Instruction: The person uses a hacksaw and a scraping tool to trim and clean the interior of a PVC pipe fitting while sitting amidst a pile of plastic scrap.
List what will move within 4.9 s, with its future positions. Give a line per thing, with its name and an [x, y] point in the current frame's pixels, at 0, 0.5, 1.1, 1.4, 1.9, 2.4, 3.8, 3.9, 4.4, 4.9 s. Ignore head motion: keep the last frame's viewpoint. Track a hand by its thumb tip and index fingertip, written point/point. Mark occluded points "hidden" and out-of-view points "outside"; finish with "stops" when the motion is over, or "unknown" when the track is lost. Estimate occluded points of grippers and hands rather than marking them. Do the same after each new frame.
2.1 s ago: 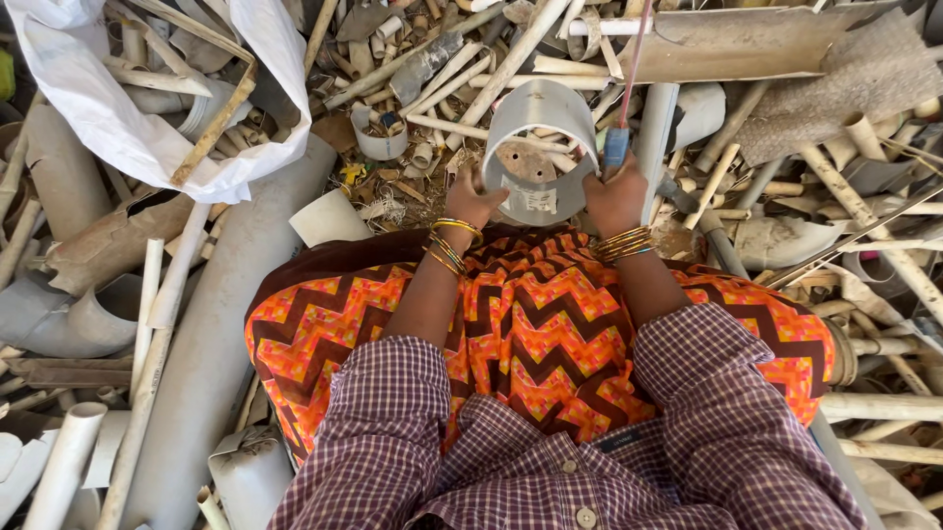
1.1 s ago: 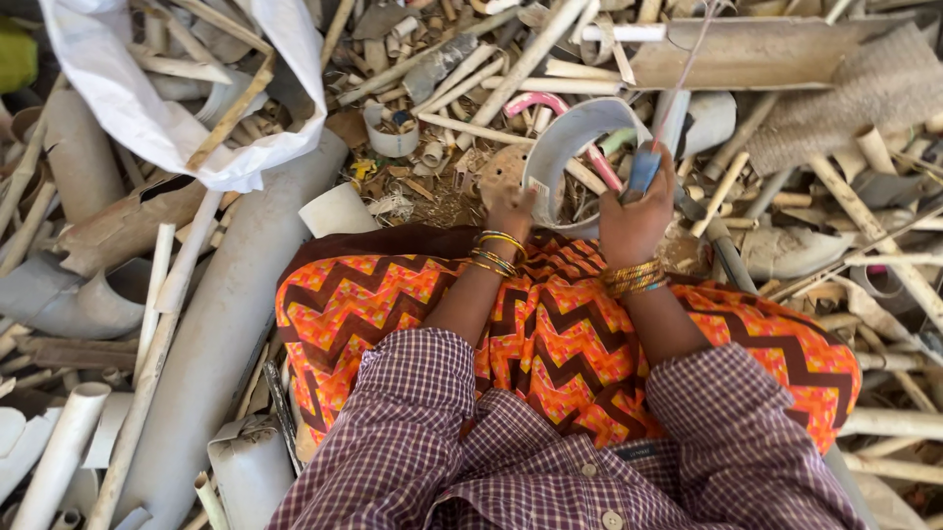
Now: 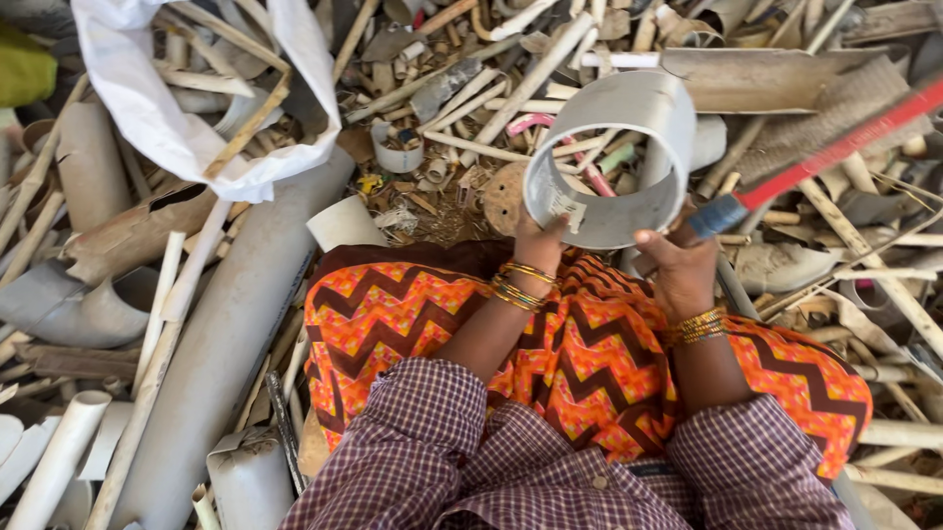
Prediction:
grey PVC pipe coupling: [610, 159] [588, 184] [566, 200] [564, 198] [563, 199] [563, 200] [588, 193] [589, 195] [592, 192] [581, 194]
red hacksaw blade with blue handle: [803, 169] [752, 161] [713, 162] [705, 159] [703, 162] [703, 154] [703, 160] [703, 161] [708, 164] [693, 166]
left hand: [567, 217]/[551, 191] [550, 248]/[555, 241] [548, 258]/[555, 252] [549, 256]/[554, 244] [545, 251]/[553, 234] [546, 251]/[557, 234] [411, 202]/[405, 200] [409, 197]/[404, 195] [369, 190]/[367, 188] [535, 242]/[528, 220]
right hand: [636, 234]/[661, 208] [617, 243]/[645, 230] [603, 255]/[622, 231] [600, 256]/[619, 210] [599, 256]/[622, 208] [596, 257]/[623, 211] [607, 248]/[634, 247] [608, 249]/[635, 247] [610, 246]/[634, 246] [598, 248]/[630, 239]

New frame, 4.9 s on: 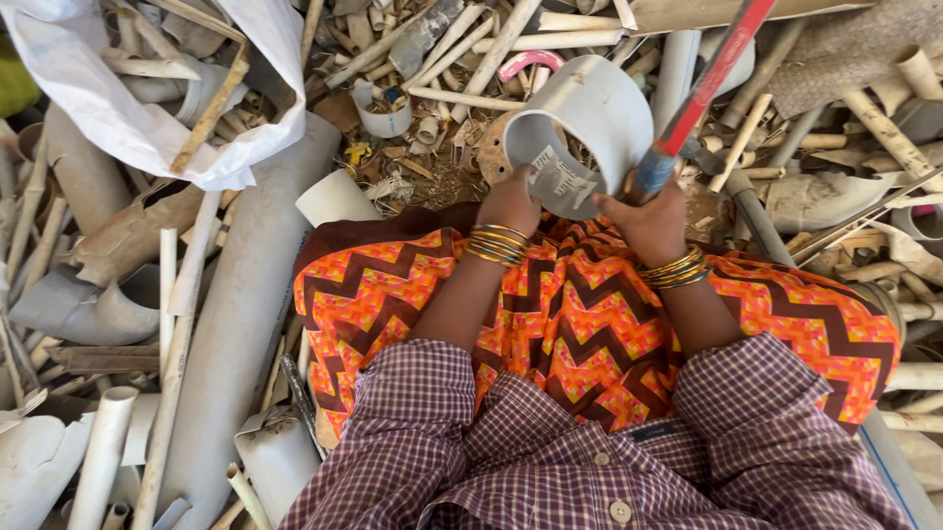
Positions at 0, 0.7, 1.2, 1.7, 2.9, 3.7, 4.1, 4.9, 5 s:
grey PVC pipe coupling: [578, 135] [577, 132] [571, 147] [510, 98] [517, 114] [556, 117] [574, 123] [529, 112] [550, 117]
red hacksaw blade with blue handle: [704, 91] [700, 103] [717, 90] [735, 101] [555, 259] [588, 264] [591, 227] [555, 252] [560, 221]
left hand: [531, 194]/[523, 170] [524, 182]/[526, 171] [528, 164]/[493, 111] [483, 153]/[447, 107] [475, 149]/[450, 99] [501, 145]/[473, 94] [519, 151]/[491, 100] [486, 146]/[455, 99] [494, 154]/[466, 104]
right hand: [597, 196]/[633, 184] [592, 201]/[633, 178] [615, 209]/[641, 163] [699, 200]/[726, 197] [606, 317]/[601, 266] [652, 345]/[639, 281] [634, 300]/[638, 249] [610, 322]/[605, 270] [602, 298]/[601, 249]

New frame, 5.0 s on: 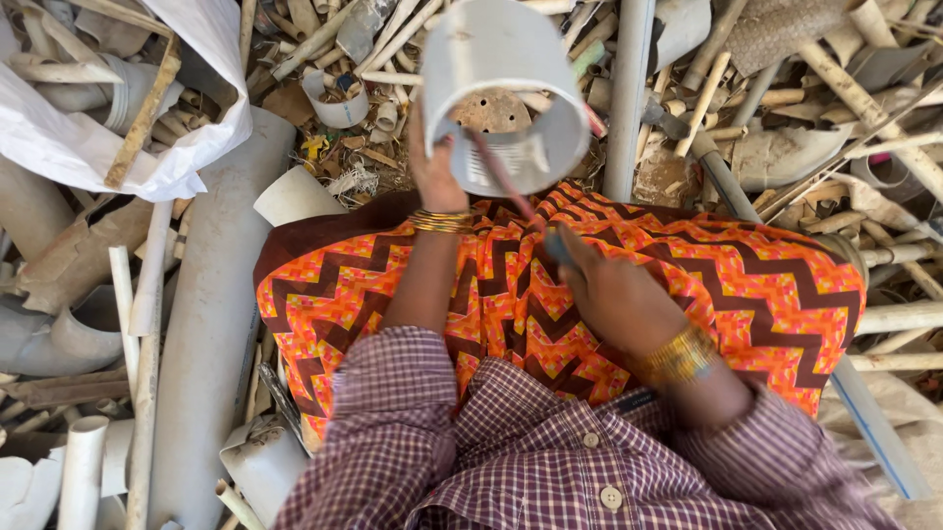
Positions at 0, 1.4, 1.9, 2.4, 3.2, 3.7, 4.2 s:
grey PVC pipe coupling: [504, 96] [513, 104] [525, 107] [520, 109] [531, 118] [515, 114] [516, 105]
red hacksaw blade with blue handle: [520, 203] [546, 211] [555, 220] [544, 229] [556, 221] [555, 259] [543, 245]
left hand: [450, 139]/[416, 88] [455, 137]/[432, 87] [461, 136]/[440, 90] [461, 135]/[439, 90] [465, 142]/[451, 94] [458, 135]/[444, 92] [463, 132]/[433, 88]
right hand: [569, 278]/[565, 228] [592, 282]/[590, 233] [603, 295]/[596, 242] [607, 304]/[598, 247] [612, 298]/[604, 246] [622, 333]/[609, 276] [600, 313]/[596, 256]

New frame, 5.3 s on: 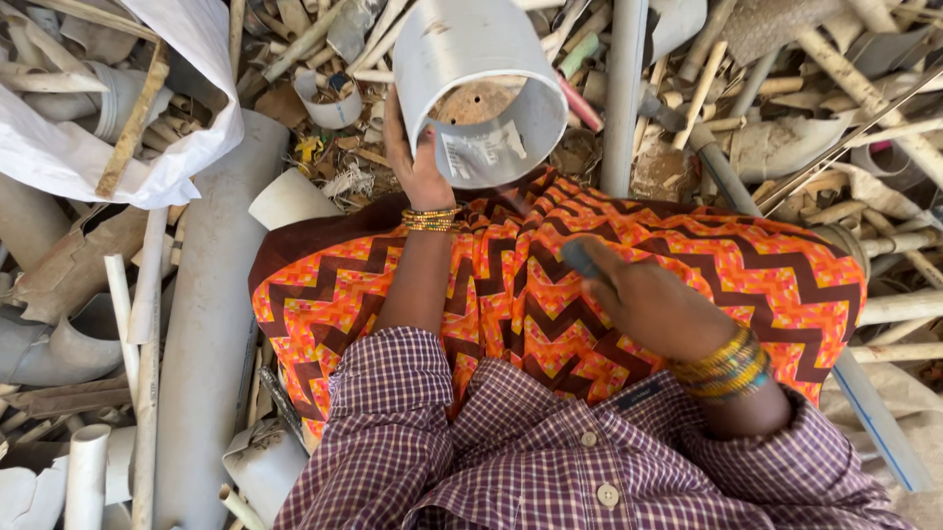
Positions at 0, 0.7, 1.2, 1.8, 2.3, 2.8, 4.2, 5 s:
grey PVC pipe coupling: [479, 91] [482, 88] [492, 90] [504, 95] [473, 80] [525, 113] [536, 105] [516, 122]
red hacksaw blade with blue handle: [533, 216] [533, 248] [536, 244] [550, 225] [540, 223] [702, 36] [684, 69] [654, 70]
left hand: [430, 126]/[393, 88] [430, 130]/[399, 89] [436, 124]/[408, 83] [443, 124]/[419, 83] [418, 127]/[391, 87] [467, 130]/[456, 85] [538, 195]/[545, 188] [513, 157]/[514, 148]
right hand: [582, 288]/[586, 242] [599, 321]/[593, 257] [606, 324]/[599, 259] [595, 300]/[593, 240] [620, 295]/[608, 243] [615, 146]/[626, 120] [581, 174]/[593, 118] [566, 187]/[582, 122]

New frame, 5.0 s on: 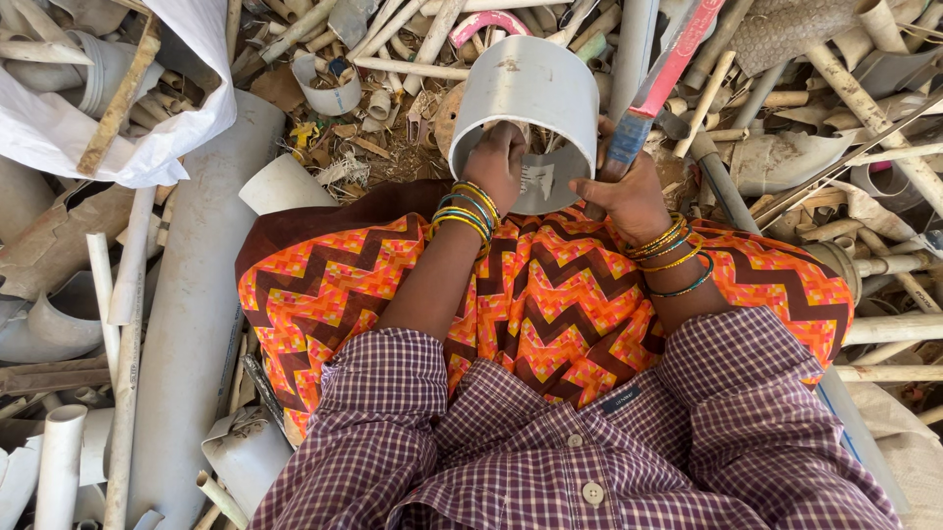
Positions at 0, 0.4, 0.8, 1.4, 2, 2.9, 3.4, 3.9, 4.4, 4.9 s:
grey PVC pipe coupling: [525, 118] [525, 121] [517, 125] [517, 128] [517, 131] [497, 155] [498, 154] [504, 150] [506, 151] [514, 130]
red hacksaw blade with blue handle: [667, 74] [664, 78] [661, 76] [661, 82] [663, 80] [645, 94] [645, 97] [655, 90] [654, 88] [664, 80]
left hand: [519, 153]/[520, 145] [519, 146]/[526, 122] [525, 157]/[531, 145] [529, 195]/[546, 154] [532, 198]/[544, 154] [536, 189]/[533, 207] [532, 191]/[528, 211] [538, 178]/[533, 206] [536, 183]/[533, 197] [534, 186]/[535, 183]
right hand: [572, 187]/[591, 122] [573, 187]/[591, 125] [568, 193]/[586, 125] [569, 197]/[582, 126] [569, 198]/[583, 124] [548, 212]/[562, 170] [549, 214]/[574, 192] [557, 216]/[568, 158] [554, 214]/[567, 137] [562, 198]/[570, 134]

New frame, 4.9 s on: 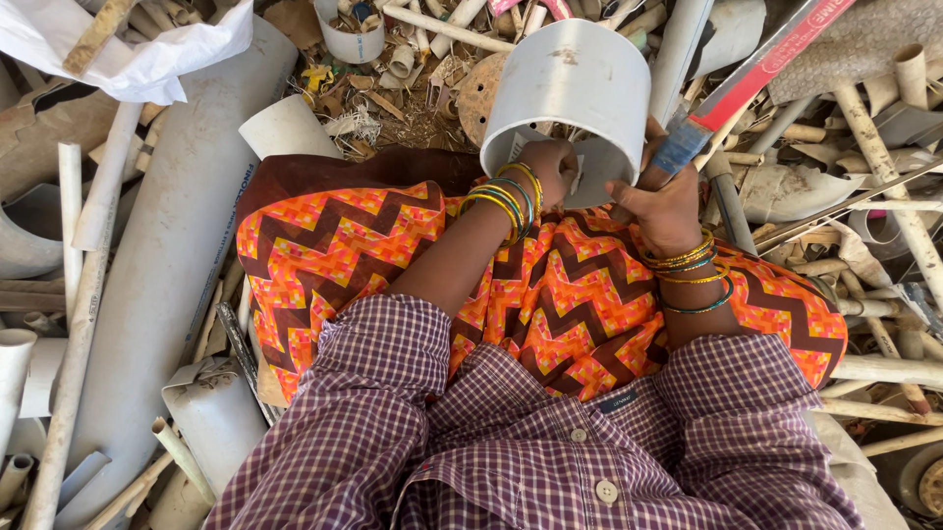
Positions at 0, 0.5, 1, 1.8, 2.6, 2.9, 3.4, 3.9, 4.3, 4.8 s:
red hacksaw blade with blue handle: [744, 84] [742, 86] [735, 87] [732, 84] [731, 81] [727, 82] [722, 85] [730, 81] [734, 80] [742, 79]
left hand: [570, 173]/[571, 169] [573, 177]/[575, 171] [573, 172]/[572, 162] [567, 192]/[575, 180] [558, 169]/[571, 146] [562, 187]/[575, 172] [575, 188]/[579, 177] [556, 145]/[558, 117] [563, 152]/[565, 136] [567, 186]/[570, 189]
right hand: [609, 189]/[627, 125] [608, 189]/[636, 167] [603, 189]/[633, 172] [604, 189]/[632, 120] [604, 187]/[629, 116] [604, 187]/[631, 117] [599, 190]/[625, 119] [606, 184]/[633, 117] [609, 183]/[634, 114] [616, 180]/[642, 117]

